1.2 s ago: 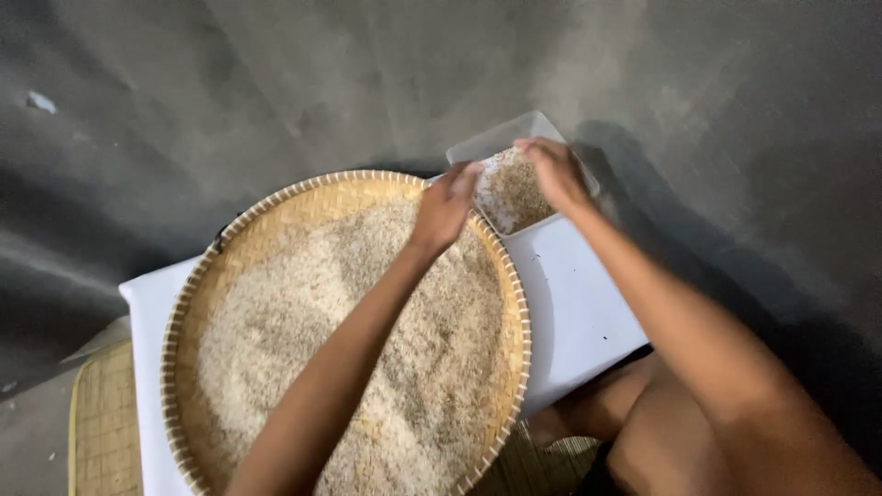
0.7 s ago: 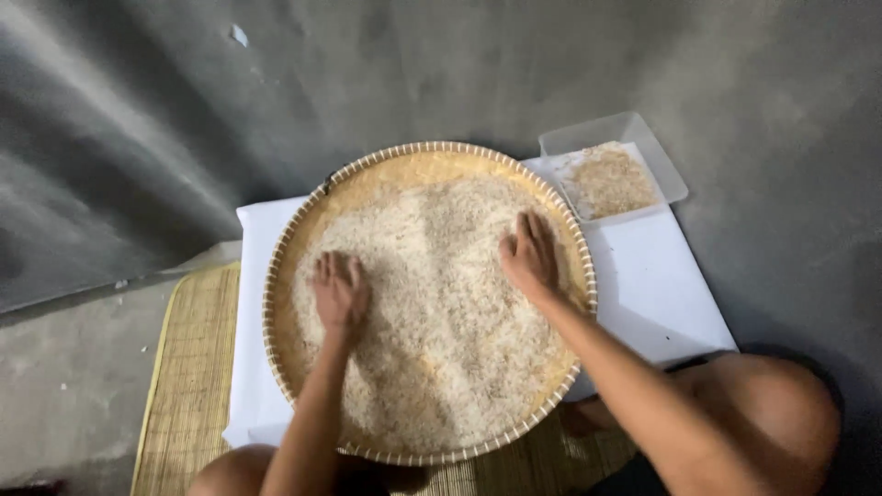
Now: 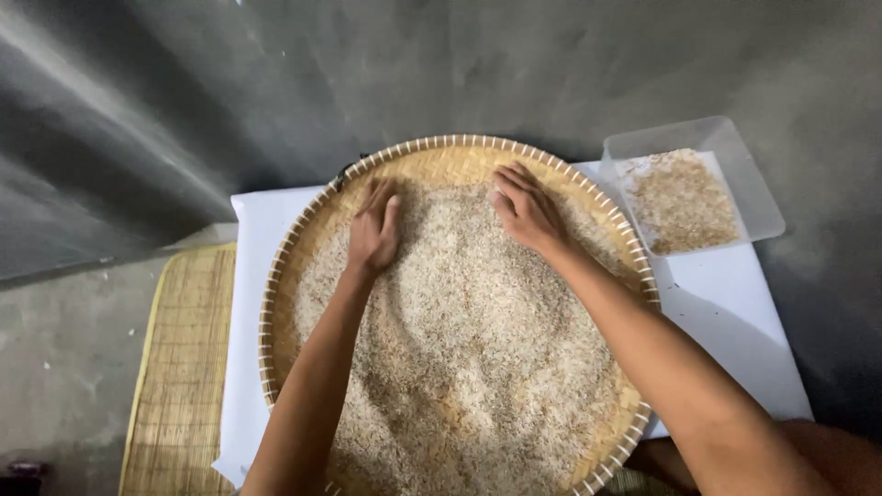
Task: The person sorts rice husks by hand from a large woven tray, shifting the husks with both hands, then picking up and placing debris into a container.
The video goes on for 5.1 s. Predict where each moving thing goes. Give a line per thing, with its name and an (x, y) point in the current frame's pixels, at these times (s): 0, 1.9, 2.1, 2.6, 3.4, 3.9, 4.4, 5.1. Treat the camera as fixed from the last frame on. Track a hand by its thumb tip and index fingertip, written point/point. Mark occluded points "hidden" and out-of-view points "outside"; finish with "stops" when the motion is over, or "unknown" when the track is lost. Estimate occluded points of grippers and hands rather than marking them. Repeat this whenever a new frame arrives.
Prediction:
pile of rice grains with husks: (462, 331) (458, 347) (458, 356) (455, 347) (465, 340) (464, 336) (468, 334) (458, 353)
left hand: (396, 197)/(396, 180) (360, 305)/(359, 286) (363, 353)/(358, 334) (424, 359)/(421, 342) (426, 275)/(450, 263) (421, 252)/(421, 249) (430, 272)/(441, 269) (380, 354)/(386, 353)
right hand: (495, 196)/(494, 177) (559, 291)/(549, 267) (552, 320)/(551, 293) (513, 342)/(513, 330) (519, 254)/(499, 250) (500, 249)/(494, 246) (511, 272)/(498, 272) (560, 339)/(565, 301)

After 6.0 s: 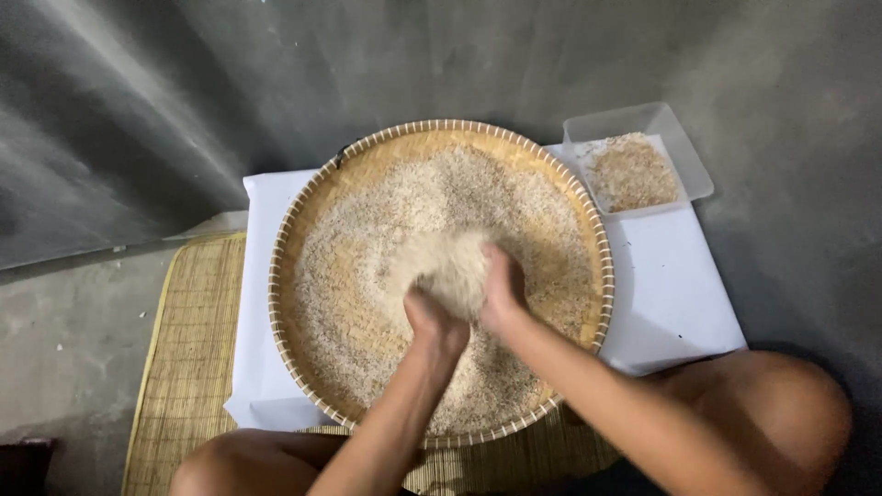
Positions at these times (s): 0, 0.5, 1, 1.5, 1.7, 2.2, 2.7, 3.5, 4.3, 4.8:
pile of rice grains with husks: (444, 273) (446, 288) (444, 287) (447, 296) (447, 299) (448, 280) stops
left hand: (418, 274)/(438, 272) (372, 227)/(364, 213) (422, 180)/(426, 176) (433, 274)/(441, 280) (475, 382)/(456, 308) (424, 302)/(454, 252) (380, 289)/(358, 265) (430, 287)/(440, 291) (396, 310)/(372, 283) (415, 373)/(405, 355)
right hand: (482, 242)/(477, 250) (498, 192)/(496, 175) (454, 181)/(448, 172) (461, 273)/(461, 282) (483, 369)/(468, 302) (496, 301)/(457, 244) (518, 280)/(529, 243) (484, 281)/(483, 285) (512, 275)/(518, 247) (528, 338)/(536, 323)

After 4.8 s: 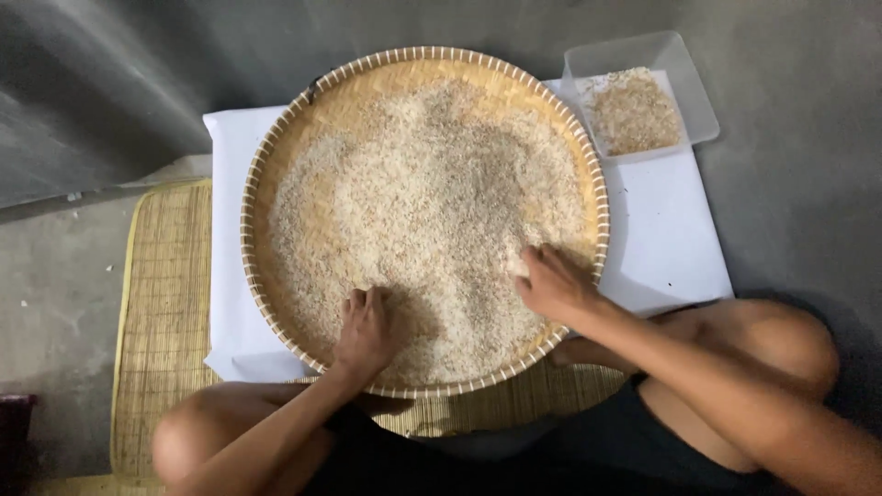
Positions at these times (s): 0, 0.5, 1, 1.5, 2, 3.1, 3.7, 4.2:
left hand: (402, 319)/(391, 302) (450, 299)/(445, 300) (420, 208)/(418, 203) (408, 215)/(406, 184) (407, 209)/(410, 203) (397, 195)/(407, 194) (395, 219)/(391, 215) (389, 209)/(394, 210)
right hand: (517, 282)/(526, 266) (460, 294)/(471, 295) (456, 206)/(454, 198) (473, 221)/(464, 204) (463, 205)/(460, 198) (485, 186)/(474, 177) stops

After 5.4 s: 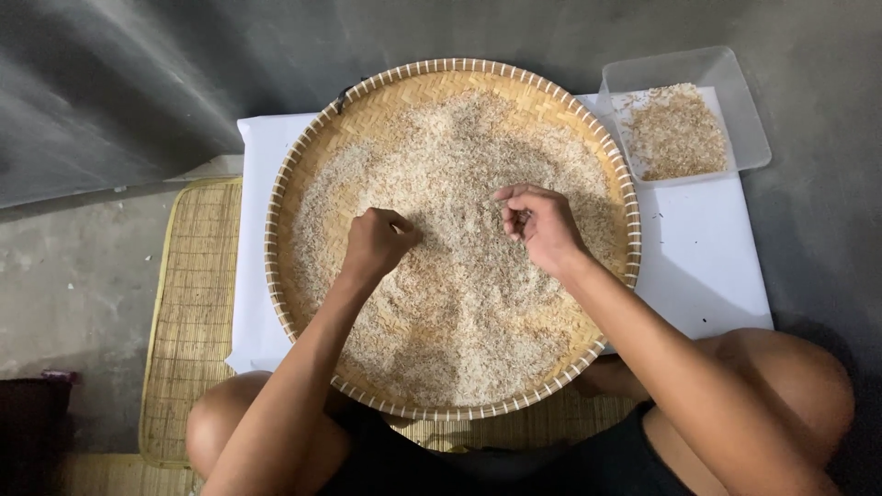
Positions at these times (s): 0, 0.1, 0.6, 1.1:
left hand: (423, 238)/(414, 233) (421, 234)/(414, 231) (412, 228)/(404, 222) (420, 215)/(420, 216)

